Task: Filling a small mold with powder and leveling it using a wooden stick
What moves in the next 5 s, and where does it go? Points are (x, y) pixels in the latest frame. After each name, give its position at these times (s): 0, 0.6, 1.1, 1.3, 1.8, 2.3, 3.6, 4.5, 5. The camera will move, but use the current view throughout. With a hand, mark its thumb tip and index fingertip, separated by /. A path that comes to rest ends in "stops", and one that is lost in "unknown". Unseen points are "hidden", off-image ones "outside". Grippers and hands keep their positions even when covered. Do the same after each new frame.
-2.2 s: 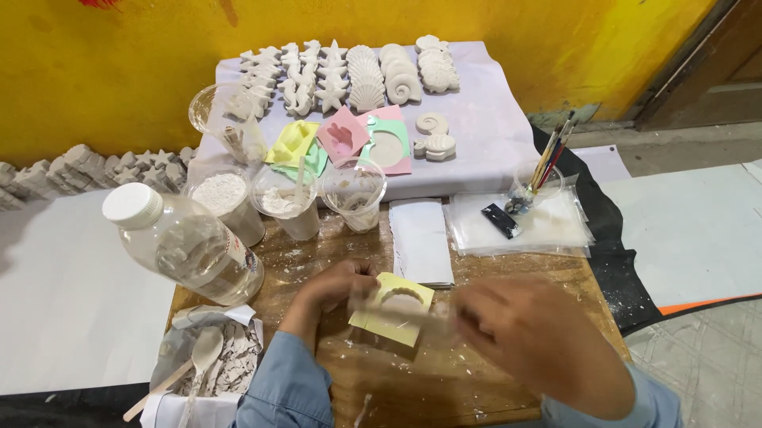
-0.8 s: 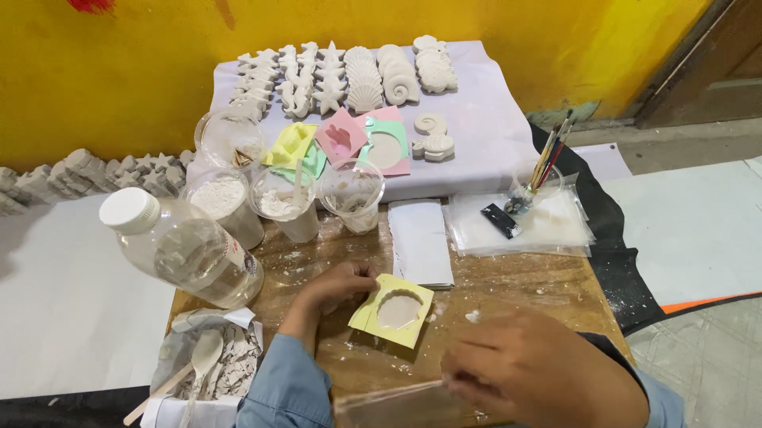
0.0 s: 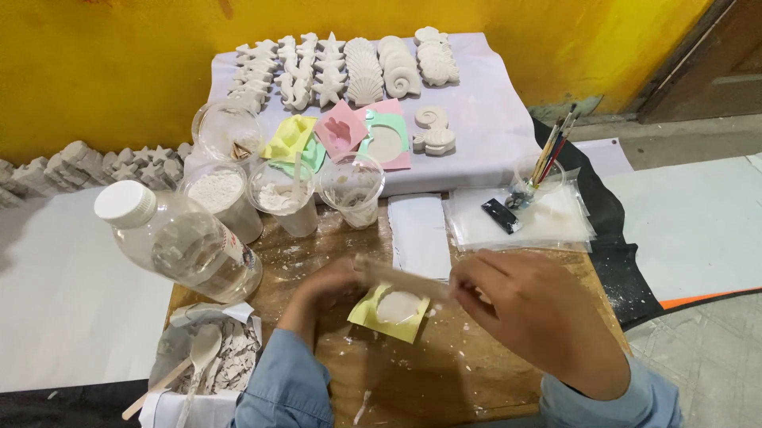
flat panel of wooden craft sticks: (407, 281) (419, 246) (407, 356) (403, 356) (420, 265) (418, 272) (402, 355) (399, 339) (412, 268)
right hand: (452, 300)/(462, 298) (453, 279)/(463, 281) (444, 324)/(444, 316) (450, 347)/(432, 325) (450, 299)/(474, 299) (460, 293)/(476, 295) (454, 354)/(467, 349) (452, 352)/(461, 343) (457, 289)/(465, 288)

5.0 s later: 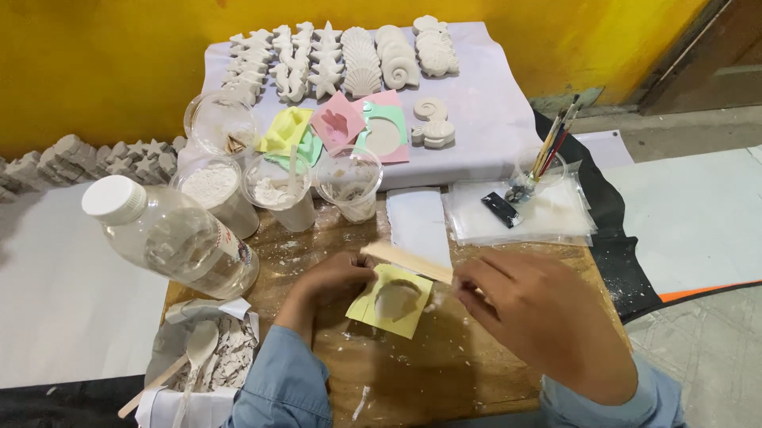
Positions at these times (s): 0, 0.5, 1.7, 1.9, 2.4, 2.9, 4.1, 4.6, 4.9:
flat panel of wooden craft sticks: (412, 263) (402, 343) (474, 218) (420, 368) (438, 297) (451, 252) (432, 281) (410, 322) (412, 319)
left hand: (374, 280)/(376, 277) (373, 279)/(371, 276) (374, 280)/(371, 278) (375, 279)/(371, 274) (379, 277)/(373, 275) (381, 274)/(371, 279) (377, 254)/(365, 272) stops
right hand: (458, 284)/(466, 283) (445, 316)/(451, 304) (504, 222)/(515, 227) (458, 331)/(468, 324) (470, 306)/(484, 307) (486, 270)/(497, 272) (458, 330)/(473, 324) (458, 316)/(469, 309) (454, 316)/(467, 307)

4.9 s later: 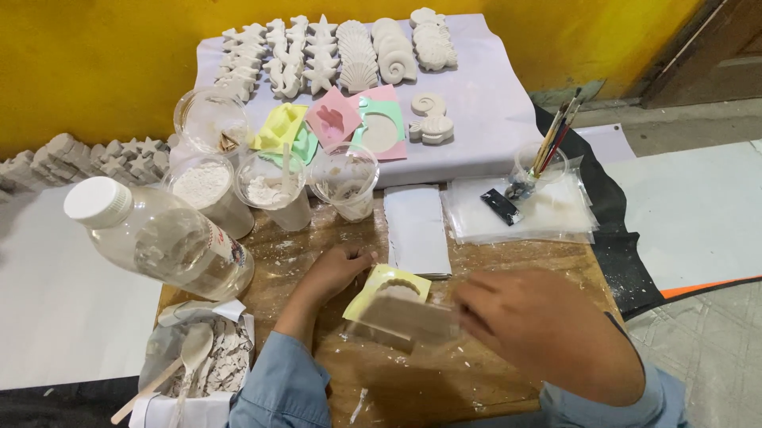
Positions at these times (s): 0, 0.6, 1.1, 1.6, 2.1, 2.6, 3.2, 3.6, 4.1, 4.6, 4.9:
flat panel of wooden craft sticks: (411, 321) (422, 295) (434, 406) (403, 354) (415, 283) (424, 395) (420, 393) (427, 267) (423, 386) (405, 350) (398, 349)
right hand: (453, 318)/(467, 309) (458, 303)/(471, 298) (462, 374)/(466, 374) (453, 359)/(468, 351) (446, 306)/(471, 304) (462, 359)/(458, 356) (461, 360)/(457, 348) (456, 286)/(476, 289) (456, 347)/(461, 338) (453, 353)/(468, 344) (446, 344)/(456, 339)

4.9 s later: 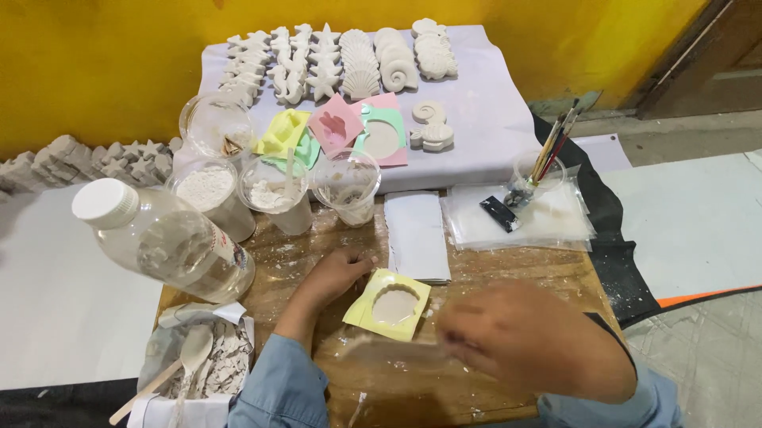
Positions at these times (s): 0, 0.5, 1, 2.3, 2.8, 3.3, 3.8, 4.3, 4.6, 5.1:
flat panel of wooden craft sticks: (400, 352) (426, 268) (436, 406) (419, 333) (433, 412) (421, 281) (411, 324) (428, 395) (430, 393) (408, 341)
right hand: (447, 348)/(458, 343) (454, 281)/(470, 280) (460, 376)/(461, 369) (456, 319)/(462, 309) (462, 384)/(465, 381) (453, 318)/(464, 312) (456, 307)/(467, 302) (456, 355)/(459, 350) (457, 353)/(459, 348) (453, 346)/(464, 340)

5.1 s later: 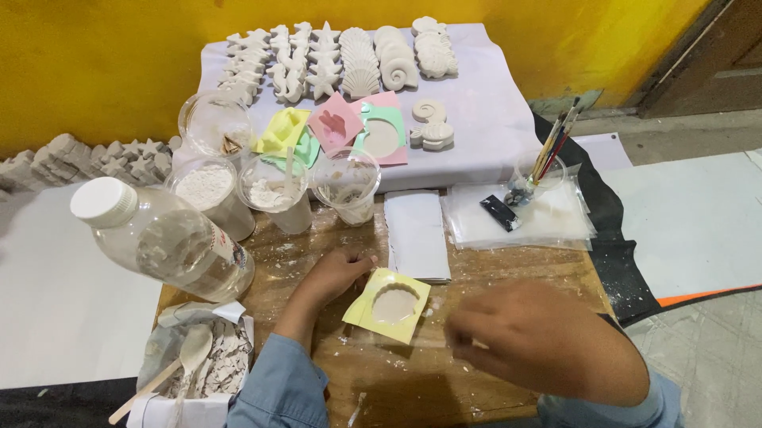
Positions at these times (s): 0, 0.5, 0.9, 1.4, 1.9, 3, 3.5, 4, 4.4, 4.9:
flat panel of wooden craft sticks: (407, 341) (419, 279) (417, 270) (408, 362) (407, 393) (406, 288) (422, 402) (406, 301) (415, 404) (406, 276)
left hand: (375, 257)/(365, 279) (384, 254)/(372, 274) (371, 262)/(360, 275) (376, 257)/(369, 274) (377, 257)/(368, 277) (373, 263)/(375, 264) (375, 256)/(370, 266) (369, 264)/(362, 278) (376, 258)/(370, 271) (372, 263)/(370, 275)
right hand: (452, 346)/(464, 341) (460, 282)/(472, 286) (445, 309)/(461, 306) (446, 323)/(452, 318) (447, 370)/(458, 363) (446, 297)/(456, 295) (448, 368)/(449, 359) (443, 339)/(451, 330) (445, 369)/(451, 364) (439, 321)/(451, 317)

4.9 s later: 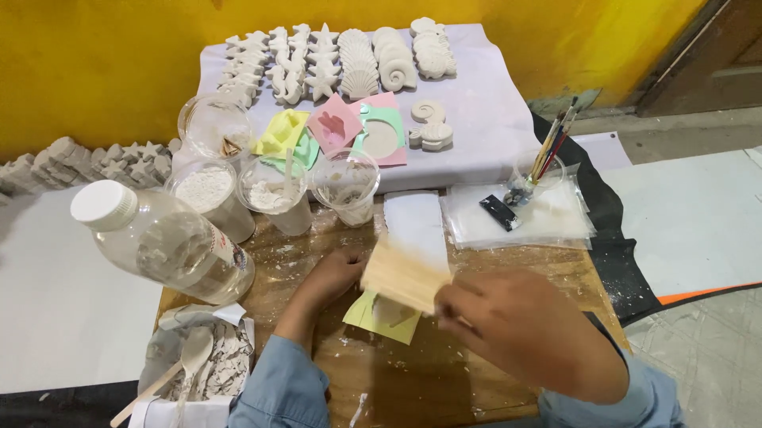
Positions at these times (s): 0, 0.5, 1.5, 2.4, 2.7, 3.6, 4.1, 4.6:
flat panel of wooden craft sticks: (407, 276) (404, 310) (416, 269) (430, 247) (442, 241) (458, 271) (436, 408) (397, 384)
left hand: (373, 264)/(371, 275) (379, 257)/(371, 273) (376, 263)/(364, 278) (373, 258)/(370, 272) (375, 264)/(371, 278) (382, 277)/(364, 285) stops
right hand: (440, 321)/(452, 317) (448, 306)/(457, 301) (444, 308)/(437, 280) (465, 236)/(460, 234) (463, 227)/(459, 222) (480, 281)/(493, 284) (449, 391)/(456, 382) (441, 378)/(455, 375)

